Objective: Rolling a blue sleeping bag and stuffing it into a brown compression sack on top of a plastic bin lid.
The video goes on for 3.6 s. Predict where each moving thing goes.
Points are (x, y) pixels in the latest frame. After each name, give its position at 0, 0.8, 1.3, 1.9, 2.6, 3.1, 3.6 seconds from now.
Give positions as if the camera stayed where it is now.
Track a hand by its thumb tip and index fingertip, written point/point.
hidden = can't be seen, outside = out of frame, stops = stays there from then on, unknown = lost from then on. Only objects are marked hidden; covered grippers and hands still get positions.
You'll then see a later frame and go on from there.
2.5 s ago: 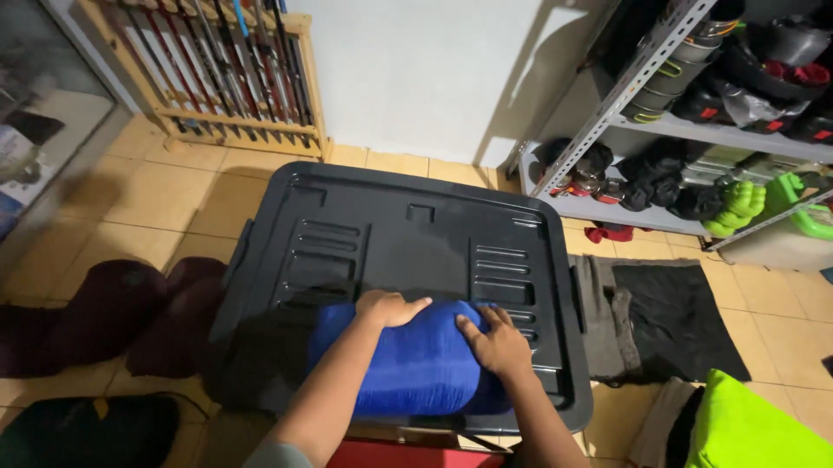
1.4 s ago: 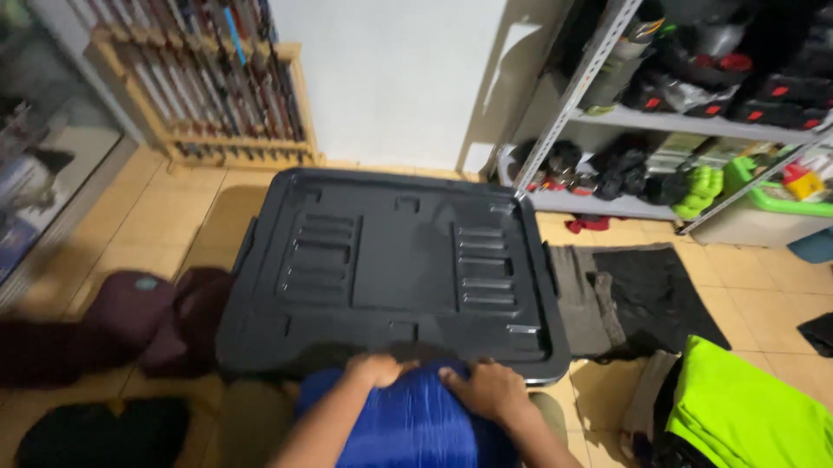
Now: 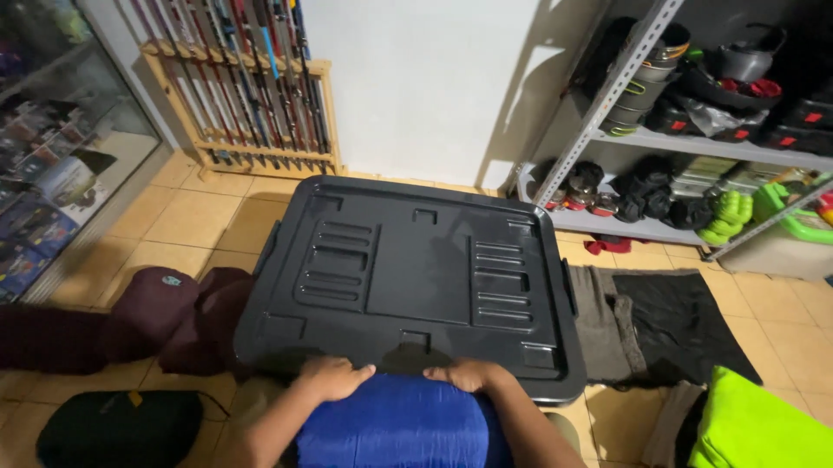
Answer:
blue sleeping bag: (401, 423) (429, 441) (416, 458) (436, 458) outside outside outside
brown compression sack: hidden hidden outside outside (699, 467) outside (626, 458)
left hand: (369, 364)/(349, 372) (447, 379)/(427, 375) (415, 401)/(421, 389) (419, 397)/(412, 376) (341, 431)/(357, 392) unknown
right hand: (425, 371)/(437, 382) (460, 384)/(466, 391) (542, 429)/(540, 415) outside outside outside outside

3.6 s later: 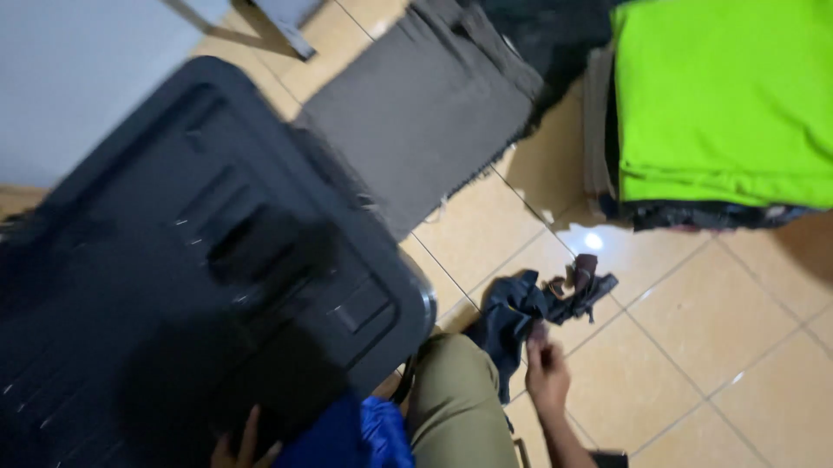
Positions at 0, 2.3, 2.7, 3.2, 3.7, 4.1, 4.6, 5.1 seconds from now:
blue sleeping bag: (354, 438) hidden hidden hidden hidden hidden hidden outside
brown compression sack: (539, 335) (170, 361) (170, 361) (170, 361) (170, 361) (170, 361) (170, 361) (337, 189)
left hand: (279, 449)/(256, 413) (210, 374)/(212, 382) (224, 343)/(177, 334) (187, 398)/(175, 357) (203, 448)/(166, 432) (119, 457)/(121, 441) (170, 291)/(155, 272) (230, 284)/(234, 283)
right hand: (530, 345)/(532, 348) (316, 465)/(298, 418) outside/(192, 359) outside/(204, 372) outside/(220, 360) (182, 448)/(242, 352) (201, 419)/(257, 332) (345, 200)/(342, 173)

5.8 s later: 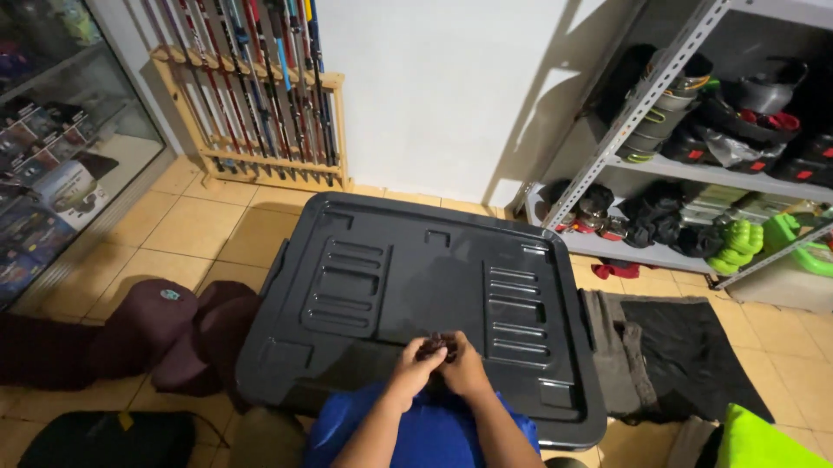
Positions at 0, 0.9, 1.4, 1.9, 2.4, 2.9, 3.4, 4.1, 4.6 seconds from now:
brown compression sack: (437, 347) (434, 351) (429, 359) (425, 357) (439, 364) (438, 357) (453, 360) (447, 350) (446, 358)
left hand: (435, 352)/(437, 349) (436, 350)/(432, 350) (429, 347)/(421, 343) (436, 349)/(420, 332) (441, 354)/(431, 344) (424, 336)/(409, 331) (442, 353)/(438, 352) (420, 339)/(418, 338) (422, 343)/(422, 337)
right hand: (434, 365)/(440, 343) (444, 363)/(447, 348) (473, 350)/(471, 346) (481, 348)/(480, 343) (463, 355)/(463, 345) (456, 346)/(460, 343) (463, 358)/(466, 339) (479, 345)/(483, 347) (482, 353)/(480, 350)

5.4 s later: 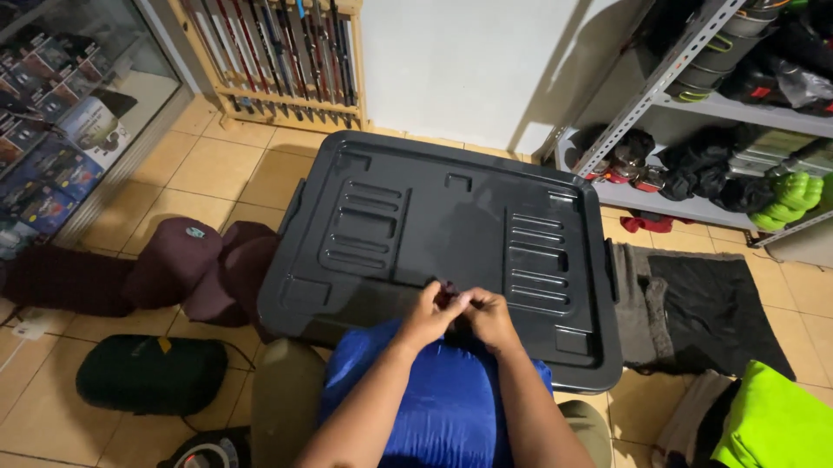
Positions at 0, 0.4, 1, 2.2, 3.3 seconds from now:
brown compression sack: (450, 299) (449, 304) (447, 290) (470, 283) (460, 264)
left hand: (465, 296)/(452, 301) (457, 289)/(448, 293) (439, 292)/(441, 280) (406, 271)/(403, 271) (386, 276)/(384, 269)
right hand: (454, 303)/(453, 305) (462, 296)/(460, 300) (465, 301)/(461, 299) (477, 315)/(486, 299) (487, 288)/(498, 283)

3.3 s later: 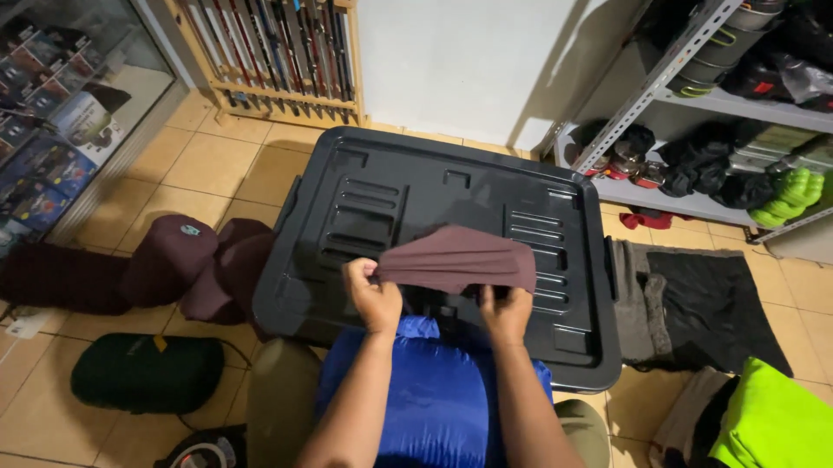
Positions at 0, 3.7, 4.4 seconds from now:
blue sleeping bag: (433, 399) (561, 386) (557, 383)
right hand: (486, 284)/(497, 279) (550, 328)/(557, 304) (556, 328)/(568, 325)

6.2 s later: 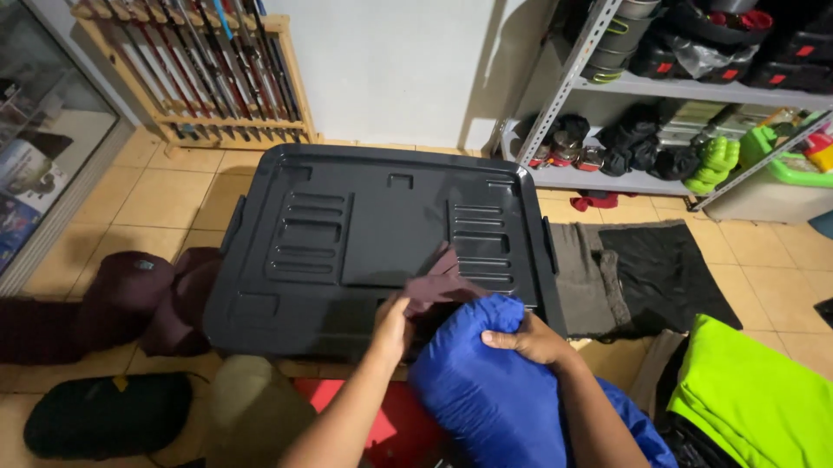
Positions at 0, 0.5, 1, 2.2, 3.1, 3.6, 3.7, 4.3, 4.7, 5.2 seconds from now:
blue sleeping bag: (495, 387) (486, 404) (489, 404) (499, 401) (506, 412) (512, 426) stops
brown compression sack: (440, 287) (481, 264) (467, 293) (462, 289) (461, 298) (458, 311) (457, 313) (448, 326) (441, 321) (440, 326)
left hand: (415, 295)/(415, 288) (499, 318)/(493, 309) (401, 325)/(415, 312) (405, 373)/(409, 352) (441, 352)/(438, 351) (449, 376)/(449, 379) (451, 381)/(447, 383) (418, 403)/(430, 382) (407, 396)/(414, 389) (427, 422)/(406, 411)
right hand: (475, 342)/(488, 312) (479, 347)/(487, 322) (470, 346)/(479, 321) (505, 338)/(503, 324) (492, 338)/(499, 330) (502, 338)/(500, 325) (502, 339)/(500, 324) (505, 344)/(500, 330) stops

